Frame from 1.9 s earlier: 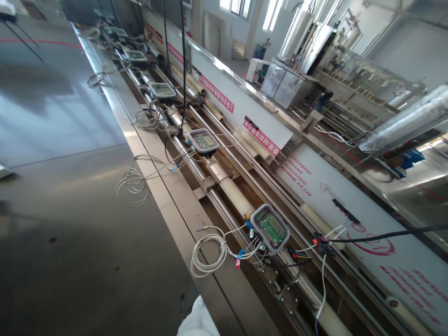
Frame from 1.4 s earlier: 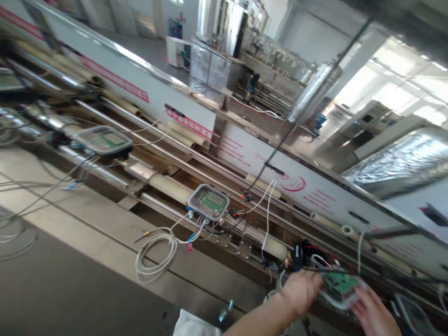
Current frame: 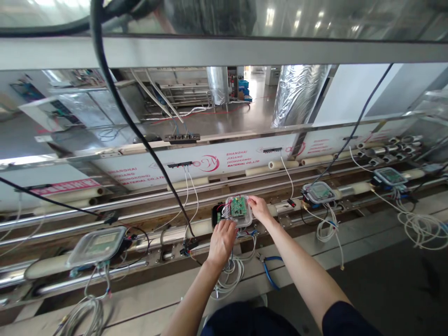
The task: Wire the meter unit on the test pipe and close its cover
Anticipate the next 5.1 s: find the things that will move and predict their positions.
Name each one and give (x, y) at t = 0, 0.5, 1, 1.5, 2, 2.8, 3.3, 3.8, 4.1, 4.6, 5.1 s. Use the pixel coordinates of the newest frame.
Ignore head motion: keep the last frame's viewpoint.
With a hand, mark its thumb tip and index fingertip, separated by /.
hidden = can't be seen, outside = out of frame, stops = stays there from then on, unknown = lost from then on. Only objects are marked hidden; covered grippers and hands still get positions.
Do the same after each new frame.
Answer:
metal tweezers: hidden (291, 253) (295, 246) (256, 218) (251, 215) (247, 214) (252, 208) (250, 209) (249, 209) (252, 209) (254, 213)
left hand: (236, 230)/(238, 228) (242, 228)/(241, 226) (242, 228)/(242, 225) (241, 227)/(243, 220) stops
right hand: (248, 200)/(246, 199) (297, 250)/(294, 246) (300, 254)/(299, 255) (263, 226)/(260, 218) (257, 225)/(253, 218) (254, 216)/(248, 217) (259, 210)/(253, 210) (250, 215)/(247, 214) (260, 211)/(252, 211) (262, 213)/(254, 212) (259, 219)/(257, 219)

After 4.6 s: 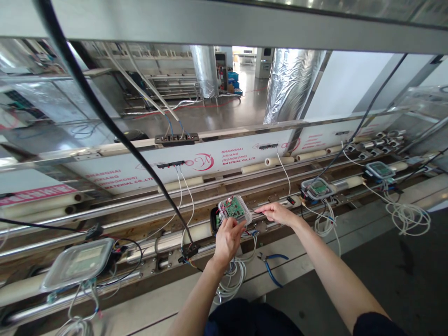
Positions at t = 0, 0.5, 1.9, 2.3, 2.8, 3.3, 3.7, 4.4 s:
clear meter cover with green circuit board: (235, 211) (236, 212) (238, 211) (240, 209) (242, 213) (241, 216) stops
metal tweezers: (254, 211) (256, 214) (264, 217) (264, 217) (262, 216) (265, 227) (297, 247) (295, 255)
left hand: (244, 228)/(246, 222) (243, 229)/(246, 222) (242, 233)/(248, 222) (242, 234)/(246, 223) (241, 235)/(247, 226) (242, 230)/(240, 236) (238, 234)/(238, 236) (227, 223)/(232, 228)
right hand: (264, 213)/(255, 212) (261, 220)/(259, 219) (259, 219)/(258, 222) (259, 219)/(257, 223) (258, 217)/(256, 224) (269, 228)/(268, 231) (301, 251)/(301, 254) (246, 216)/(231, 225)

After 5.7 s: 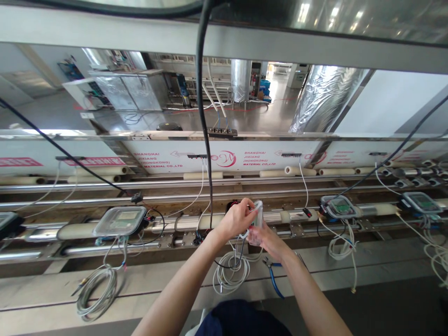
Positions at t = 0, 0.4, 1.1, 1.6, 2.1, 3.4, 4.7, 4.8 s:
white rubber gasket ring: hidden (252, 204) (241, 208) (233, 209) (234, 215) (228, 216) (232, 216) (234, 215)
left hand: (252, 213)/(253, 210) (249, 207)/(248, 212) (241, 193)/(241, 195) (228, 198)/(227, 203) (226, 214)/(226, 219) (218, 217)/(219, 218) (225, 217)/(227, 223) (225, 211)/(228, 215)
right hand: (251, 228)/(250, 220) (252, 217)/(249, 213) (255, 213)/(251, 213) (266, 211)/(255, 213) (262, 208)/(255, 211) (253, 208)/(247, 211) (257, 213)/(252, 216) (256, 218)/(251, 220)

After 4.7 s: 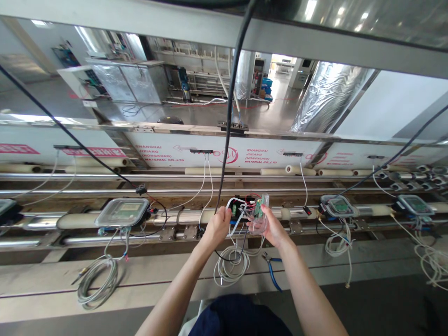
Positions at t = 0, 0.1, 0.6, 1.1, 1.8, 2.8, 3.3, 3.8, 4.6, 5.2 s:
clear meter cover with green circuit board: (260, 214) (259, 217) (248, 232) (250, 230) (250, 230) (250, 230) (250, 230) (250, 230) (250, 225) (246, 196)
white rubber gasket ring: (236, 211) (237, 209) (243, 203) (244, 205) (243, 204) (244, 206) (243, 206) (244, 206) (241, 214) (241, 214)
left hand: (229, 211)/(231, 217) (229, 206)/(232, 210) (245, 194)/(244, 195) (245, 195)/(247, 197) (233, 194)/(233, 198) (232, 197)/(230, 200) (234, 196)/(233, 200) (240, 198)/(235, 201) (231, 236)/(235, 228) (233, 193)/(235, 194)
right hand: (261, 209)/(255, 211) (260, 213)/(254, 215) (245, 244)/(241, 240) (269, 206)/(268, 207) (258, 196)/(255, 198) (257, 198)/(256, 200) (253, 196)/(253, 199) (249, 198)/(252, 199) (266, 215)/(266, 226) (244, 221)/(239, 220)

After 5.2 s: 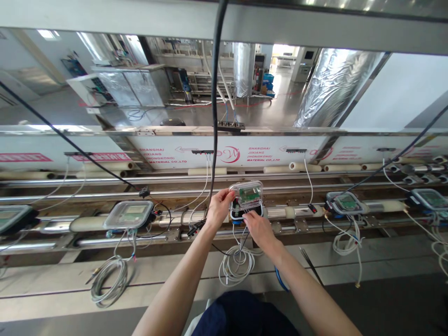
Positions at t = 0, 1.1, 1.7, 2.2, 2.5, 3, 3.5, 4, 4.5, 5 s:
left hand: (234, 193)/(236, 194) (233, 196)/(234, 197) (233, 192)/(233, 197) (236, 190)/(237, 197) (235, 187)/(237, 195) (236, 202)/(239, 199) (236, 205)/(237, 202) (237, 205)/(240, 205) stops
right hand: (246, 221)/(242, 220) (261, 213)/(260, 217) (249, 217)/(249, 186) (247, 215)/(245, 185) (250, 206)/(244, 191) (252, 202)/(249, 191) (249, 202)/(245, 194) (247, 199)/(244, 193) stops

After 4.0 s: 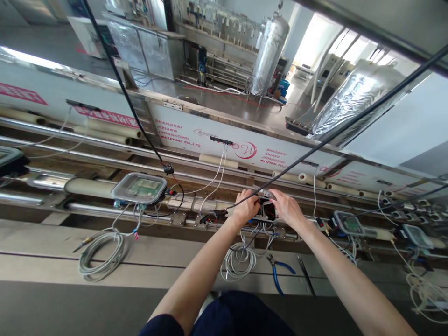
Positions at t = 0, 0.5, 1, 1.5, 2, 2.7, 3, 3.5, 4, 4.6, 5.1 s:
clear meter cover with green circuit board: (265, 194) (263, 194) (262, 193) (262, 192) (261, 195) (261, 199) (265, 201) (274, 201) (271, 200) (273, 201) (269, 201)
left hand: (257, 203)/(259, 204) (255, 204)/(257, 204) (254, 204)/(257, 204) (254, 204)/(257, 204) (253, 205)/(256, 204) (258, 209)/(257, 193) (262, 222)/(269, 197) stops
right hand: (271, 200)/(267, 193) (270, 199)/(266, 193) (269, 198)/(266, 193) (269, 197)/(265, 191) (267, 202)/(264, 197) (269, 205)/(264, 199) (270, 207)/(267, 198) (276, 219)/(277, 216) (273, 209)/(271, 209) unknown

